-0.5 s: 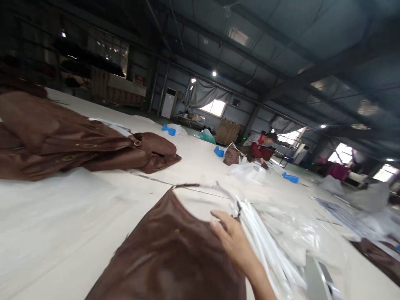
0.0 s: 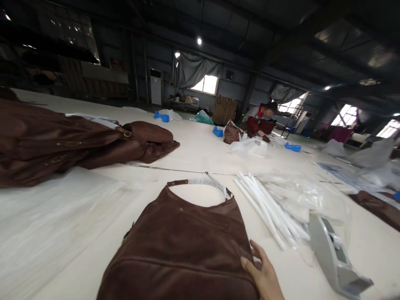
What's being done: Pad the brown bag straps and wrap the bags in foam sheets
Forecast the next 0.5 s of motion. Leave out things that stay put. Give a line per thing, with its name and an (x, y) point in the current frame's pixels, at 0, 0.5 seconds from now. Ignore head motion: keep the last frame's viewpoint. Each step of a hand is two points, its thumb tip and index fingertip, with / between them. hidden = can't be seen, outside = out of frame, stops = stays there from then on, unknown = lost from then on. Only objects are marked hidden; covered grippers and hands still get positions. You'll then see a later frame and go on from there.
brown leather shoulder bag: (184, 248) (195, 244)
right hand: (244, 256)/(249, 244) (255, 223)/(251, 220)

